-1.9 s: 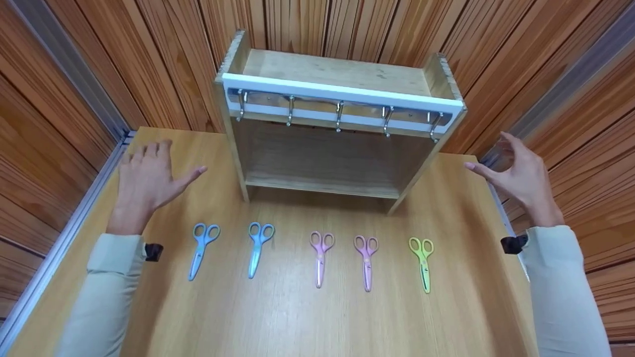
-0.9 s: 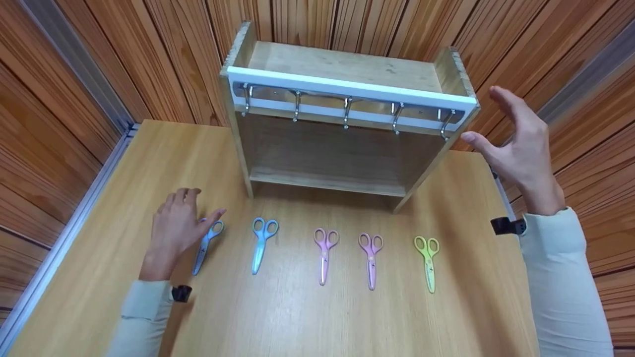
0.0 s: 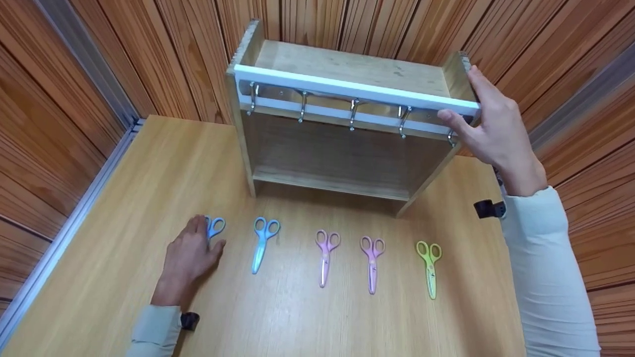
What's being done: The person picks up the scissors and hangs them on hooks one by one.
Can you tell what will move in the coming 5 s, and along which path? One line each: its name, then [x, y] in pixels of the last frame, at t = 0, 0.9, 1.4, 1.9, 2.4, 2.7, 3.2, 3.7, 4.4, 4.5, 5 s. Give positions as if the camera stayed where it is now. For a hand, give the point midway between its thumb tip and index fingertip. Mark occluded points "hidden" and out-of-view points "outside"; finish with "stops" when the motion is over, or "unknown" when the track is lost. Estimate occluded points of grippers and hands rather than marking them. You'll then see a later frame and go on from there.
blue scissors: [209, 236] [209, 234] [210, 233] [210, 228] [224, 218] [230, 214] [239, 203] [243, 184] [250, 157] [248, 150] [236, 134]
left hand: [217, 229] [213, 235] [212, 236] [213, 231] [229, 221] [239, 216] [249, 203] [253, 184] [261, 154] [259, 147] [247, 132]

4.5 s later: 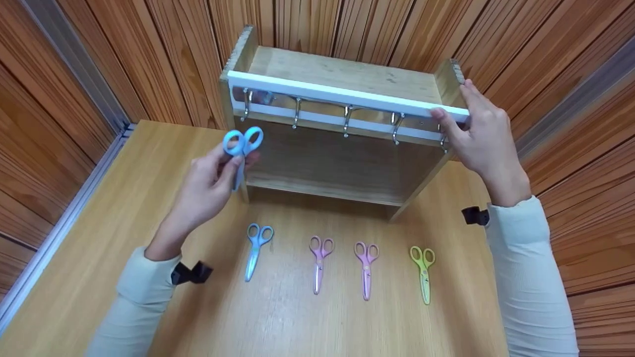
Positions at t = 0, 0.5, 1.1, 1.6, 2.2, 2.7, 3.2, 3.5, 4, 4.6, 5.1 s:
blue scissors: [242, 156] [229, 140] [234, 141] [246, 135] stops
blue scissors: [256, 248] [256, 248] [256, 248] [256, 248] [256, 248] [256, 248] [256, 248] [258, 244] [261, 242] [261, 239] [259, 234]
left hand: [253, 153] [240, 138] [245, 138] [245, 149] [247, 184] [258, 210] [264, 228] [264, 236] [262, 234] [261, 240] [258, 235]

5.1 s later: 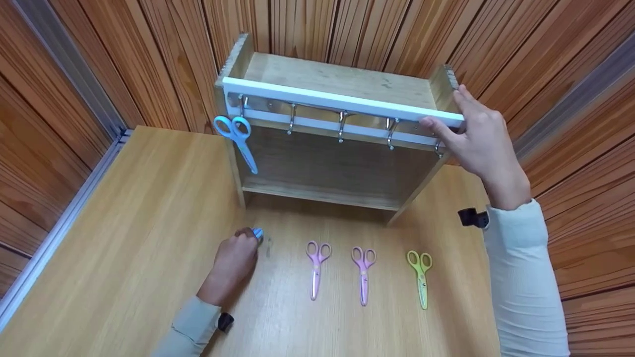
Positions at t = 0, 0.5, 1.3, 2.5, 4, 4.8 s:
blue scissors: [255, 240] [252, 229] [258, 207] [269, 166] [282, 149] [288, 147]
left hand: [255, 241] [255, 232] [269, 209] [285, 158] [292, 148] [280, 194]

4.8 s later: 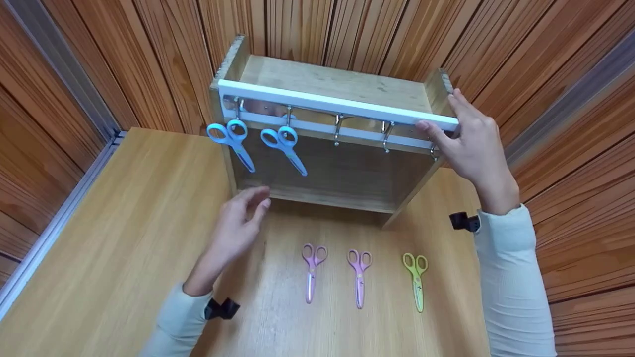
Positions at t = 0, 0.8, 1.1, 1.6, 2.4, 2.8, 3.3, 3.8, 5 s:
pink scissors: [313, 269] [313, 269] [313, 269] [316, 264] [314, 260] [315, 259] [311, 258] [314, 252] [321, 215]
left hand: [275, 197] [308, 242] [319, 254] [319, 257] [313, 251] [313, 249] [310, 250] [316, 257] [334, 216]

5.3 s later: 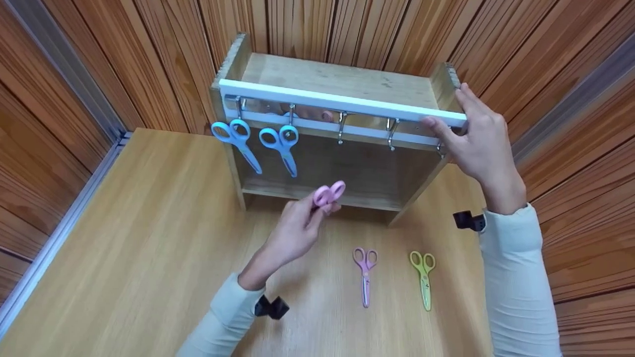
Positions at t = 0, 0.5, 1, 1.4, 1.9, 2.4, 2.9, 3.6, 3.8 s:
pink scissors: [325, 203] [322, 172] [326, 164] [327, 161] [334, 159] stops
left hand: [339, 202] [336, 171] [341, 163] [342, 159] [337, 164] [322, 172] [297, 149] [303, 73] [289, 62]

